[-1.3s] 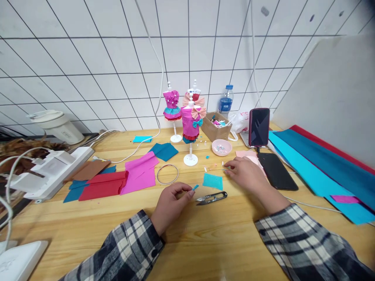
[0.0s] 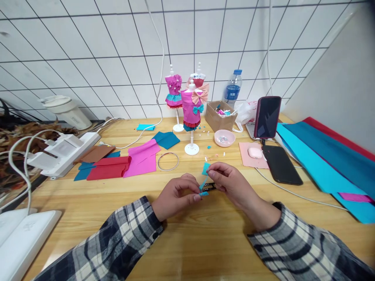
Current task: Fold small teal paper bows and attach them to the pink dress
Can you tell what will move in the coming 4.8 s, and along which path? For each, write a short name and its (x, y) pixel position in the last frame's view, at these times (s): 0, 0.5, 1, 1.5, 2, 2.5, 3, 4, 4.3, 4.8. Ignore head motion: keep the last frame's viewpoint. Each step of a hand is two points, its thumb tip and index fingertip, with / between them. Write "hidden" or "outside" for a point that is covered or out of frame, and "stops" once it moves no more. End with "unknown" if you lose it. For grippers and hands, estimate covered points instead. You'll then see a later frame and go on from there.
small teal bow: (203, 190) (203, 186) (194, 183) (195, 183) stops
narrow teal strip: (206, 169) (206, 169) (196, 177) (197, 179) (200, 186) (201, 190) (203, 187) (203, 190) (199, 178) (202, 178)
left hand: (204, 197)/(202, 199) (202, 190)/(200, 193) (194, 182)/(194, 185) (194, 183)/(192, 187) (194, 185)/(194, 187) (196, 182)/(194, 187) (197, 184)/(193, 178) (194, 182)/(196, 188) (194, 183)/(195, 188) (197, 183)/(198, 182)
right hand: (209, 171)/(209, 172) (211, 170)/(212, 164) (198, 182)/(198, 167) (196, 182)/(199, 181) (196, 184)/(198, 183) (196, 187)/(198, 185) (199, 181)/(201, 182) (199, 179)/(197, 180) (197, 184)/(195, 180) (199, 182)/(200, 181)

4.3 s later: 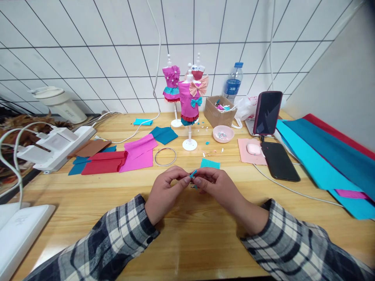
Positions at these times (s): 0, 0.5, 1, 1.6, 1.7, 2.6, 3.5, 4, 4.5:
narrow teal strip: (195, 173) (197, 173) (197, 174) (198, 176) (198, 176) (197, 177) (205, 172) (209, 170) (207, 167)
right hand: (193, 179)/(192, 175) (195, 177)/(197, 177) (193, 180)/(195, 179) (193, 180)/(195, 178) (192, 182)/(194, 178) (194, 181)/(198, 180) (196, 182)/(195, 183) (201, 172)/(197, 170) (197, 180)/(197, 180)

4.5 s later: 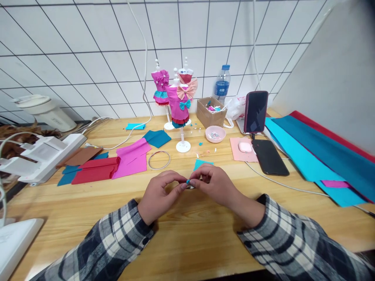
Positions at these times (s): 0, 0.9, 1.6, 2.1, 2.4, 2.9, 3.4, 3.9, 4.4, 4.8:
small teal bow: (188, 182) (182, 174) (187, 181) (185, 177) (185, 178) (186, 181) (185, 177) (188, 181) (189, 187) (186, 177)
narrow teal strip: (200, 169) (197, 165) (190, 185) (191, 190) stops
left hand: (187, 184)/(188, 184) (182, 176)/(179, 174) (187, 181)/(186, 180) (185, 178)/(182, 176) (184, 178)/(182, 177) (184, 180)/(184, 180) (182, 174)/(183, 172) (187, 186)/(185, 170) (184, 192)/(187, 172) (184, 183)/(177, 164)
right hand: (190, 181)/(190, 182) (199, 168)/(199, 170) (190, 180)/(191, 180) (194, 169)/(189, 167) (188, 179)/(189, 178) (187, 182)/(188, 182) (188, 180)/(190, 179) (191, 179)/(189, 178) (190, 183)/(190, 183) (190, 180)/(189, 178)

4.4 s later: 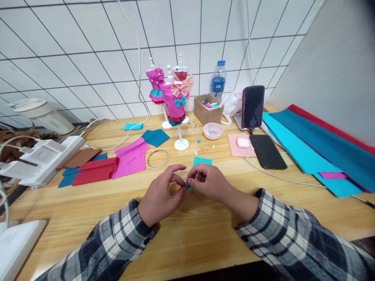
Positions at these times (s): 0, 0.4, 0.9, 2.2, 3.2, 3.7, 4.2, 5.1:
small teal bow: (187, 183) (184, 174) (185, 178) (185, 180) (188, 180) (185, 178) (173, 174) (178, 178)
narrow teal strip: (190, 189) (190, 188) (189, 188) (190, 187) (188, 189) (187, 188) (188, 190) (220, 145)
left hand: (182, 189)/(185, 169) (182, 180)/(175, 162) (180, 179)/(175, 162) (186, 182)/(186, 183) (187, 185)/(187, 171) (186, 182)/(187, 178) (164, 176)/(171, 174) (158, 168)/(163, 163)
right hand: (189, 180)/(189, 180) (187, 177)/(188, 175) (189, 180)/(186, 181) (191, 182)/(189, 183) (190, 174)/(190, 175) (189, 173)/(190, 174) (193, 192)/(187, 188) (222, 146)/(218, 143)

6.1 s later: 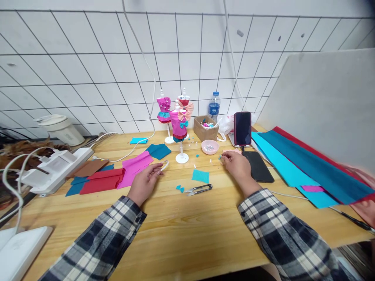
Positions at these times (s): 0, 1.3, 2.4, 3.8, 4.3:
thin tape roll: (162, 167) (167, 176) (167, 176) (161, 172) (163, 173)
left hand: (161, 172)/(162, 165) (172, 186)/(175, 187) (171, 188)/(175, 184) (162, 178)/(164, 175) (168, 179)/(169, 182)
right hand: (226, 157)/(224, 156) (175, 188)/(176, 182) (179, 191)/(176, 188) (179, 183)/(180, 185) (178, 186)/(179, 187)

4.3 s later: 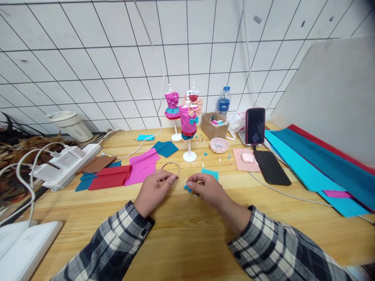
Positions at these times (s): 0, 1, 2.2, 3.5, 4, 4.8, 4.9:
left hand: (175, 176)/(177, 179) (182, 183)/(184, 185) (186, 190)/(187, 192) (187, 186)/(190, 187) (186, 187)/(190, 188) (190, 186)/(193, 186) (189, 186)/(194, 185)
right hand: (187, 184)/(187, 185) (187, 187)/(183, 183) (191, 180)/(198, 180) (222, 133)/(218, 128) (192, 186)/(190, 184) (195, 184)/(191, 183) (195, 185)/(191, 184)

